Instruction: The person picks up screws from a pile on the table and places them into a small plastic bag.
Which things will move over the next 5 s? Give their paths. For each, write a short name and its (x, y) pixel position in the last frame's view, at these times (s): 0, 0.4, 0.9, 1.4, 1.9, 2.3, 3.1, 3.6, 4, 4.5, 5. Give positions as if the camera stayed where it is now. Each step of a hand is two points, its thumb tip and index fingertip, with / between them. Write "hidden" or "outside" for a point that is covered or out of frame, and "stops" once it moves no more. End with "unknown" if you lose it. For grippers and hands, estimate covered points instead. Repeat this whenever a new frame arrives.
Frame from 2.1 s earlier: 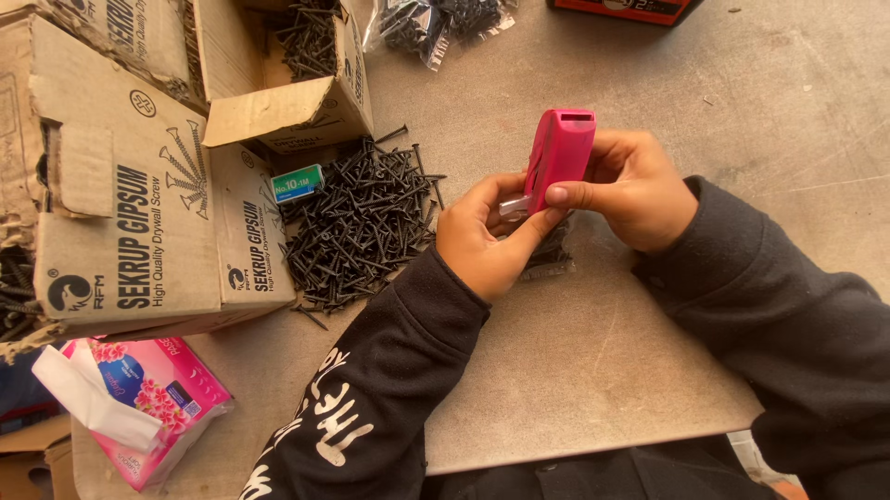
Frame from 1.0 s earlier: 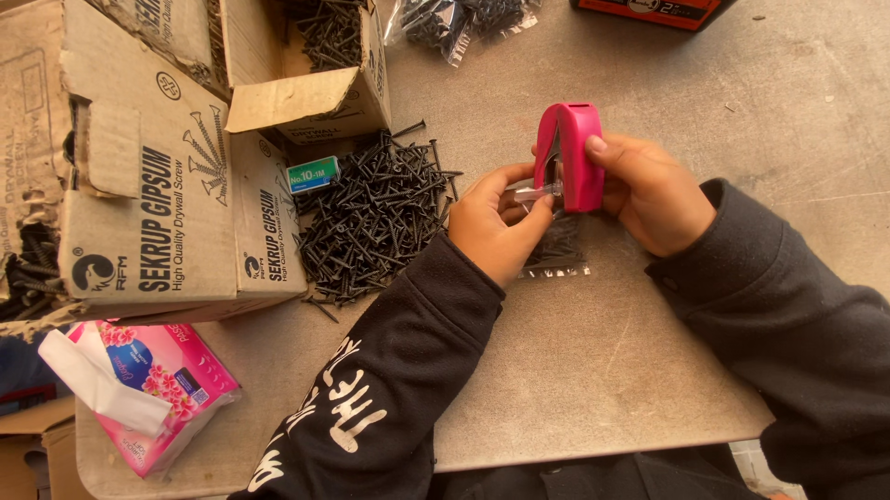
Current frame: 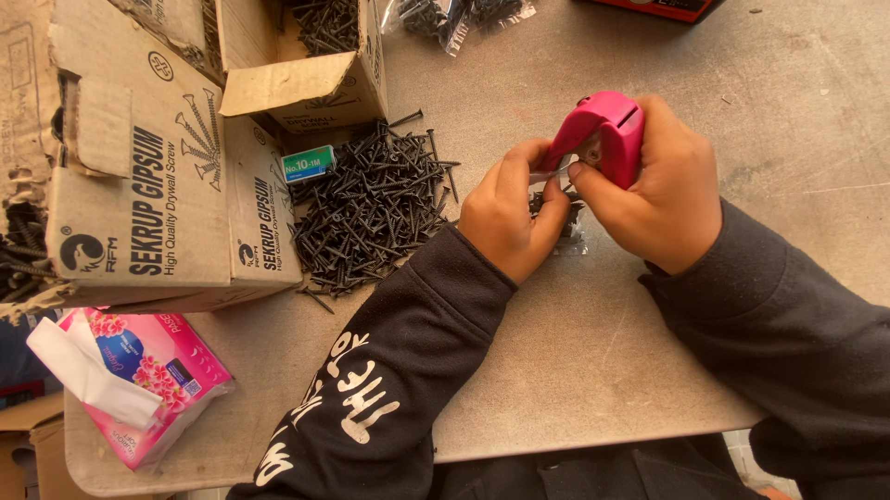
pink stapler: (598, 137) (608, 136) (678, 91) (657, 111) (639, 132) (671, 144) stops
small clear bag of screws: (553, 212) (555, 212) (560, 208) (541, 199) (525, 185) (498, 159) outside outside outside outside outside
left hand: (551, 185)/(550, 145) (554, 189)/(551, 142) (563, 188)/(545, 142) (540, 171)/(518, 145) (517, 159)/(494, 135) (481, 143)/(436, 117) (500, 183)/(506, 156) (484, 183)/(495, 176) (440, 33)/outside outside outside
right hand: (581, 167)/(615, 144) (587, 170)/(610, 118) (671, 95)/(684, 54) (657, 65)/(650, 63) (600, 122)/(619, 85) (509, 164)/(505, 151) outside outside outside outside outside

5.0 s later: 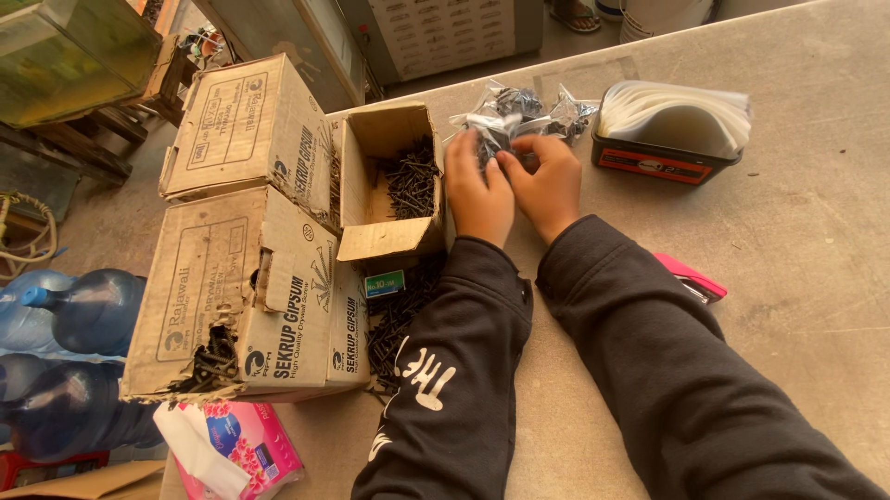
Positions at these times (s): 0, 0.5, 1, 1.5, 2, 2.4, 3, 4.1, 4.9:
small bunch of black screws: hidden hidden (510, 293) (522, 296) (559, 323) (556, 325) (553, 328) (612, 261) (599, 263)
left hand: (489, 157)/(473, 127) (504, 197)/(502, 144) (516, 324)/(498, 269) (499, 344)/(498, 304) (492, 356)/(503, 320) (499, 360)/(502, 331) (501, 390)/(489, 338) (502, 409)/(499, 317) (501, 388)/(489, 298)
right hand: (498, 154)/(510, 146) (518, 175)/(500, 139) (525, 278)/(504, 272) (526, 292)/(530, 288) (565, 321)/(561, 313) (547, 312)/(536, 294) (549, 334)/(561, 322) (530, 336)/(521, 337) (599, 283)/(610, 269)

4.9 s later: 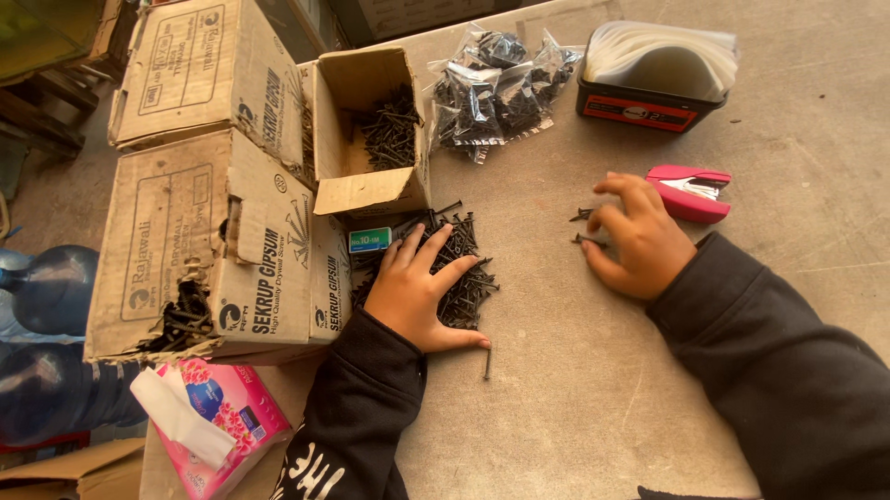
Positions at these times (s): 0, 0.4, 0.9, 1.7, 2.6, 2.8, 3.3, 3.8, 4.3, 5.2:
small bunch of black screws: (587, 219) (589, 214) (597, 216) (597, 216) (597, 216) (597, 216) (597, 216) (597, 216) (595, 211) (595, 200)
left hand: (487, 350)/(473, 260) (511, 349)/(493, 262) (499, 344)/(496, 265) (499, 335)/(494, 267) (504, 326)/(503, 268) (505, 326)/(503, 269) (512, 323)/(509, 270) (524, 318)/(523, 267) (537, 330)/(541, 248) (537, 327)/(535, 239)
right hand: (584, 242)/(595, 227) (572, 236)/(560, 224) (532, 297)/(541, 293) (575, 263)/(591, 242) (525, 282)/(532, 274) (535, 288)/(545, 284) (545, 293)/(548, 276) (565, 287)/(578, 278) (581, 232)/(561, 214) (570, 262)/(587, 256)

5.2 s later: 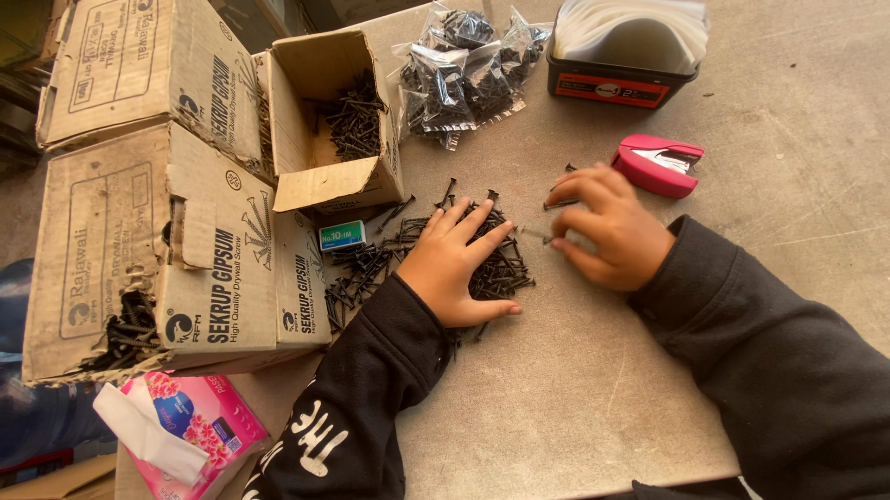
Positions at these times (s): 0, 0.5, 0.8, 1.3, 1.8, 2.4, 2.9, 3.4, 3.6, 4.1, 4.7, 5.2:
small bunch of black screws: (570, 181) (564, 189) (585, 181) (585, 181) (572, 194) (565, 188) (568, 180) (570, 179) (568, 168) (578, 162) stops
left hand: (517, 313)/(511, 224) (512, 305)/(499, 215) (517, 309)/(506, 218) (515, 308)/(508, 223) (527, 303)/(514, 222) (521, 316)/(510, 226) (521, 316)/(513, 225) (520, 315)/(513, 227) (521, 316)/(512, 231) (521, 316)/(515, 234) (522, 314)/(529, 246) (519, 312)/(530, 250)
right hand: (547, 246)/(565, 239) (556, 209)/(544, 192) (510, 245)/(505, 225) (527, 250)/(538, 245) (565, 213)/(578, 212) (555, 201)/(543, 182) (540, 235)/(545, 229) (548, 201)/(533, 186) (553, 180)/(540, 170) (533, 230)/(540, 219) (559, 217)/(574, 214) (554, 194)/(535, 171)

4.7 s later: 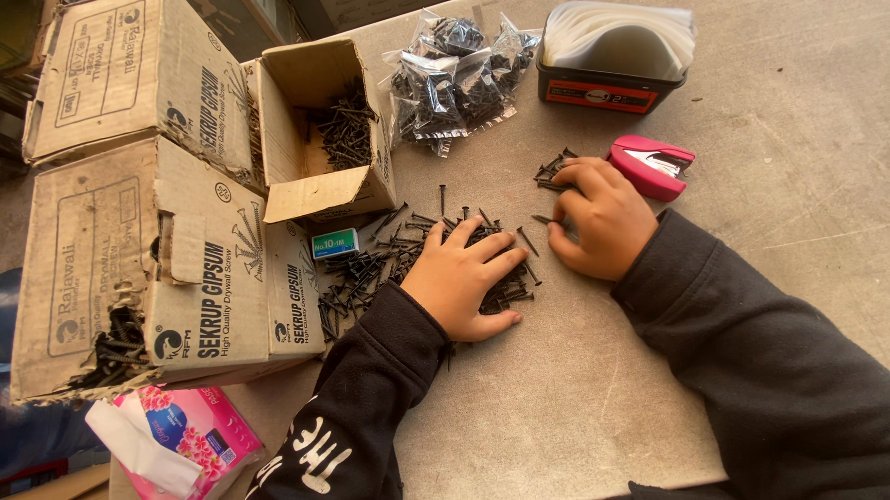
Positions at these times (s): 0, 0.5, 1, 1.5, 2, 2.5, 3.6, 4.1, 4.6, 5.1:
small bunch of black screws: (560, 169) (565, 170) (581, 169) stops
right hand: (551, 223)/(566, 220) (547, 199)/(527, 176) (528, 252)/(527, 221) (540, 257)/(545, 252) (555, 248)/(563, 239) (546, 240)/(552, 235) (557, 291)/(559, 278) (543, 297)/(528, 291) (547, 302)/(554, 285) (574, 237)/(579, 204)

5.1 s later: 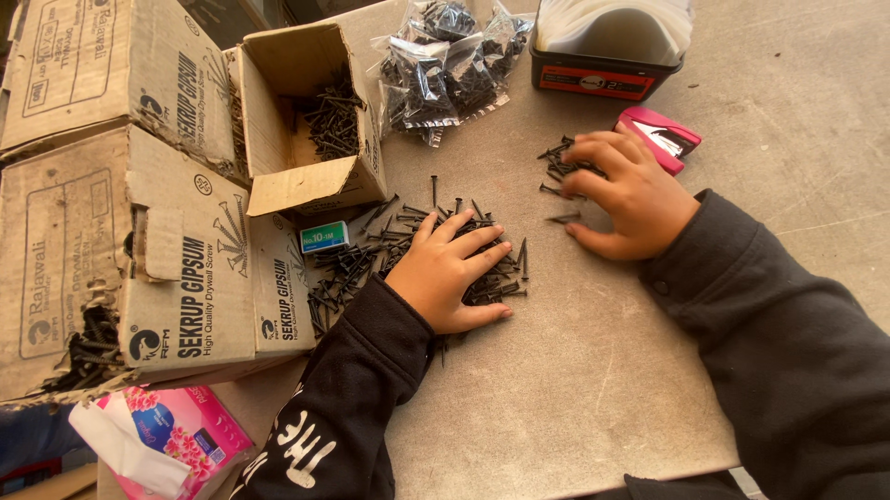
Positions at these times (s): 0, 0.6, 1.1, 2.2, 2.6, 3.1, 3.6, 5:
left hand: (505, 312)/(507, 247) (506, 312)/(507, 248) (507, 314)/(506, 219) (505, 310)/(504, 240) (507, 312)/(504, 241) (508, 311)/(506, 241) (509, 311)/(507, 245) (510, 311)/(506, 252)
right hand: (567, 228)/(572, 194) (533, 265)/(534, 256) (548, 219)/(553, 211) (527, 270)/(539, 266) (567, 233)/(579, 223) (536, 228)/(546, 219) (540, 229)/(545, 227) (511, 245)/(504, 224)

